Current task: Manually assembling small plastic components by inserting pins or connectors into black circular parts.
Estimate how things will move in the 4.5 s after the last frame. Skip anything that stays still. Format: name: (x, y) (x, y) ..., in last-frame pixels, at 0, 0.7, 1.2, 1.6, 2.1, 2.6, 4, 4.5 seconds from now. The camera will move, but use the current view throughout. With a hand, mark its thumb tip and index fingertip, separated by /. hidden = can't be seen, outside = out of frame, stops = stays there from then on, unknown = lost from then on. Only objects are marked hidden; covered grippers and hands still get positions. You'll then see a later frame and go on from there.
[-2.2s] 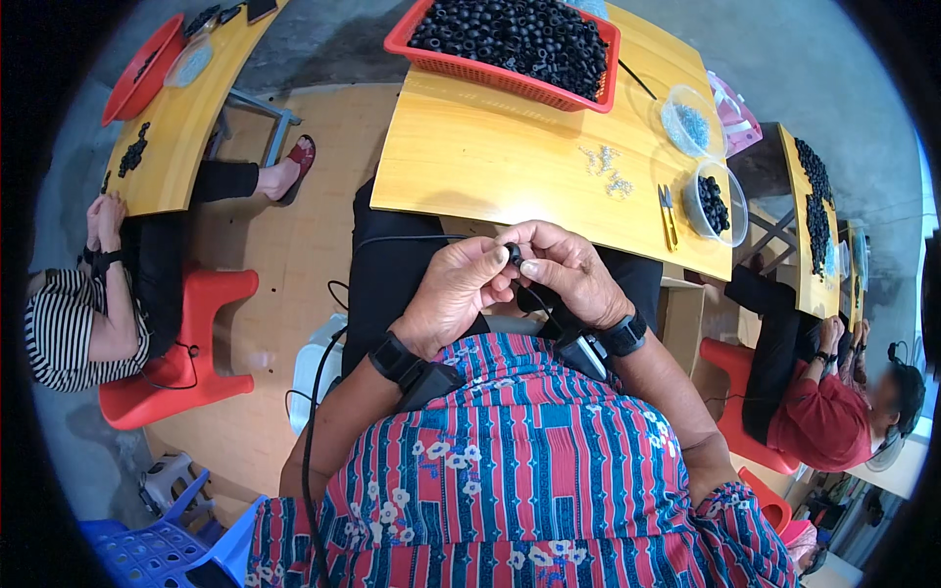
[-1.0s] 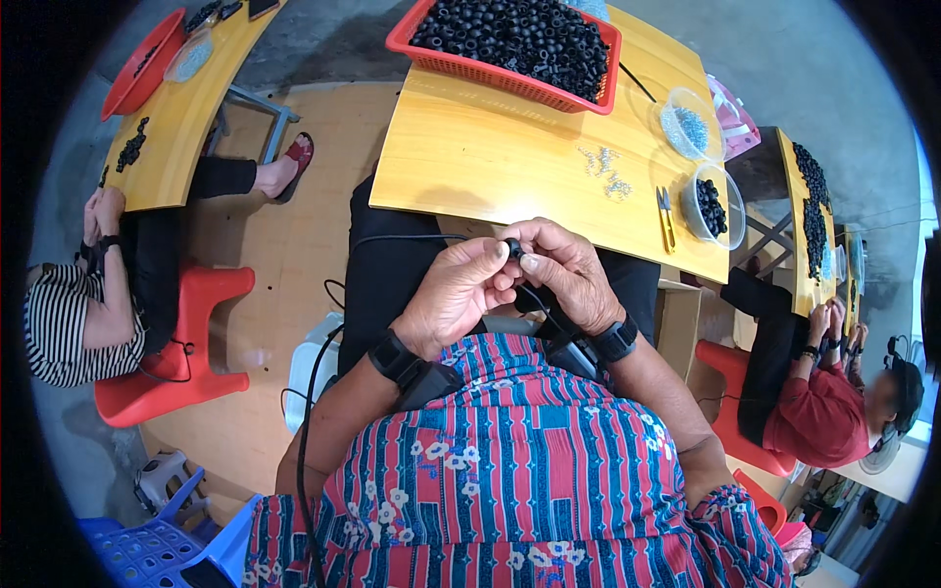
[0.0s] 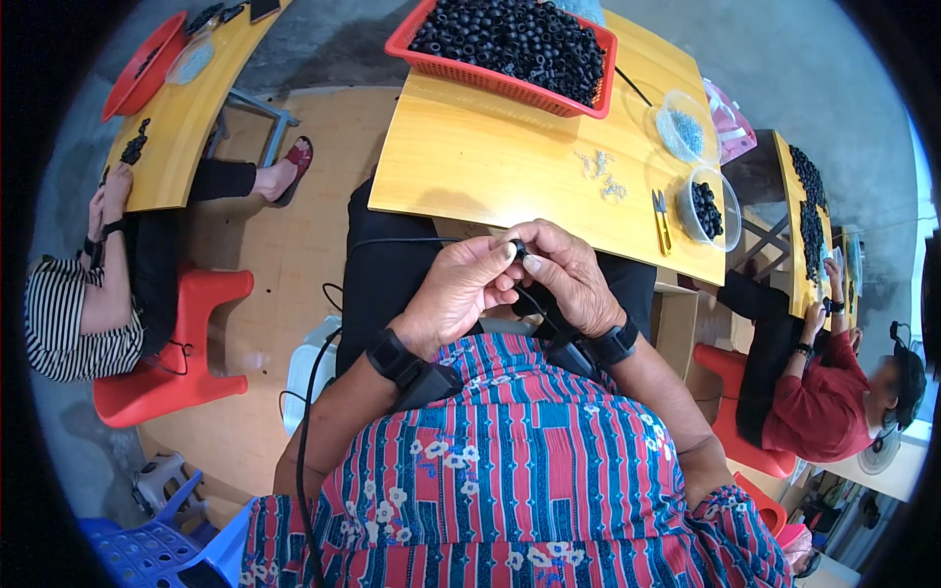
left hand: (503, 247)/(518, 255) (516, 265)/(524, 256) (505, 241)/(519, 250) (499, 240)/(519, 246) (499, 248)/(520, 255) (518, 261)/(525, 253) (541, 262)/(537, 225) (536, 259)/(531, 217)

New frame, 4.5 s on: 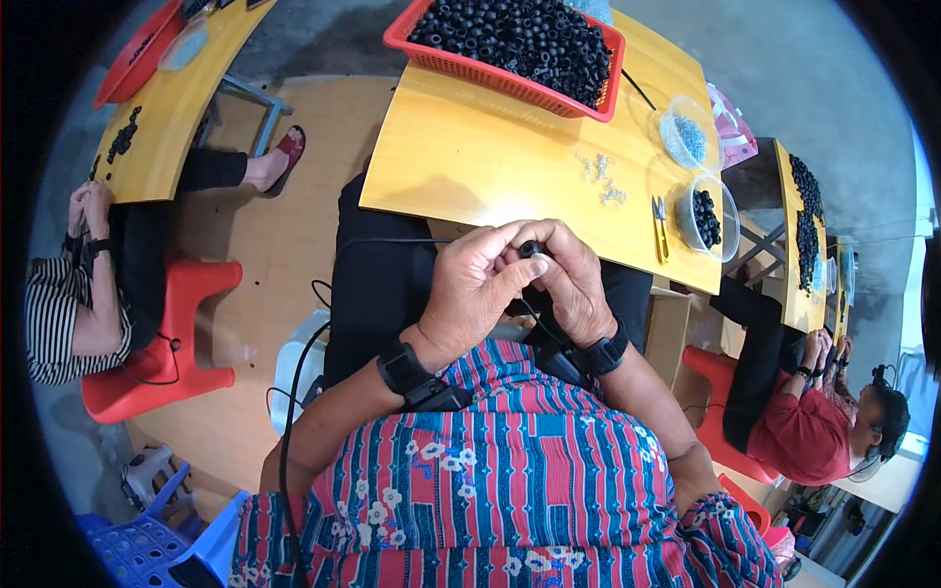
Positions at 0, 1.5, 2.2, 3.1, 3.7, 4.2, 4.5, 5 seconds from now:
black round plastic part: hidden hidden hidden (621, 171) (622, 184) (618, 188) (550, 227) (497, 250)
left hand: (533, 266)/(530, 222) (489, 252)/(498, 231) (491, 252)/(503, 236) (480, 238)/(489, 221) (473, 231)/(482, 214) (457, 219)/(467, 203) (471, 241)/(488, 238) (483, 250)/(499, 242)
right hand: (532, 258)/(521, 247) (585, 105)/(586, 87) (551, 73)/(554, 62) (624, 181)/(617, 161) (622, 197)/(618, 179) (620, 202)/(614, 185) (555, 242)/(547, 220) (503, 261)/(492, 241)

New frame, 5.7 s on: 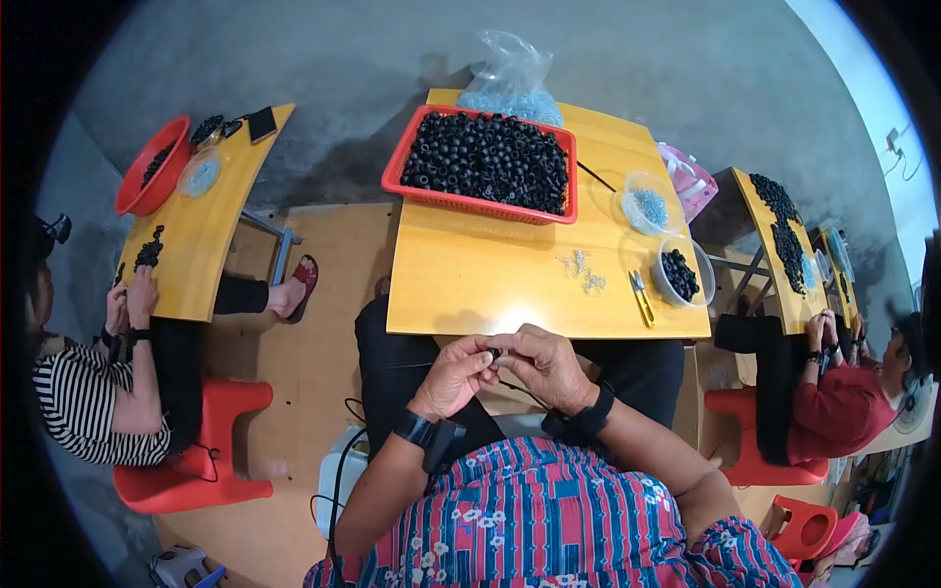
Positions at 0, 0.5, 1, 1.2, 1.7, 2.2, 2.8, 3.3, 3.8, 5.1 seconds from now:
black round plastic part: (494, 354) (501, 358) (507, 361) (507, 360) (500, 359) (509, 361) (510, 363) (516, 338) (509, 317) (497, 320)
left hand: (486, 354)/(498, 344) (494, 361)/(502, 358) (498, 362)/(511, 362) (499, 361)/(511, 361) (496, 356)/(504, 357) (503, 361)/(511, 361) (504, 361)/(512, 363) (511, 340)/(516, 334) (505, 321)/(511, 314) (490, 321)/(500, 318)
right hand: (501, 363)/(490, 342) (546, 211)/(539, 202) (527, 203)/(516, 192) (527, 202)/(515, 192) (578, 197)/(574, 188) (574, 294)/(574, 286) (567, 284)/(571, 285) (555, 302)/(558, 295) (527, 317)/(530, 304) (514, 271)/(517, 266)

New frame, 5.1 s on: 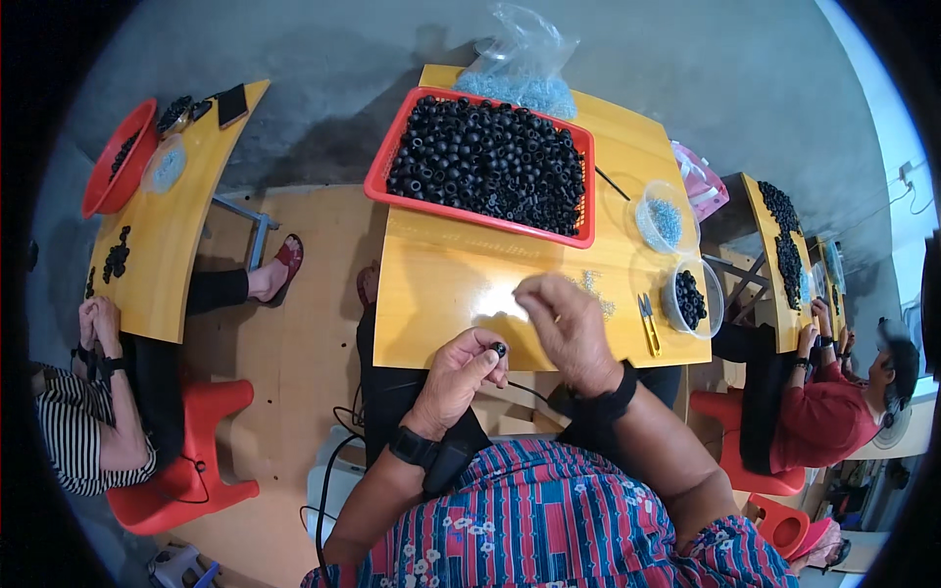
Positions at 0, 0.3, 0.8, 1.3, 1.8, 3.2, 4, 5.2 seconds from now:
black round plastic part: (498, 350) (505, 361) (507, 364) (510, 363) (522, 359) (518, 364) (529, 375) (532, 387)
small black plastic cap insert: hidden hidden hidden hidden hidden (545, 344) (555, 370) (547, 380)
left hand: (492, 353)/(502, 347) (504, 364)/(509, 357) (507, 370)/(513, 359) (510, 370)/(514, 360) (519, 367)/(526, 355) (514, 374)/(524, 359) (520, 380)/(532, 371) (529, 394)/(530, 385)
right hand: (523, 301)/(527, 296) (548, 211)/(539, 203) (536, 204)/(522, 199) (534, 200)/(523, 197) (557, 272)/(552, 259) (553, 349)/(541, 335) (561, 376)/(548, 357) (553, 385)/(541, 371)

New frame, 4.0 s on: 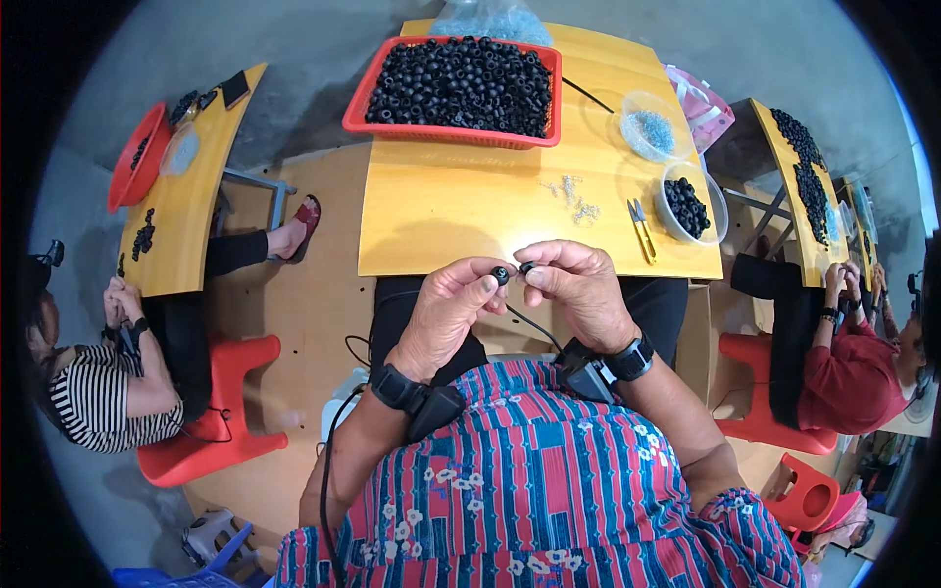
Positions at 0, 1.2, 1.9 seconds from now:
small black plastic cap insert: (526, 268) (521, 280) (518, 287)
left hand: (490, 279)/(505, 272) (500, 293)/(505, 288) (503, 297)/(502, 291)
right hand: (532, 273)/(518, 254) (527, 285)/(514, 271) (525, 290)/(512, 276)

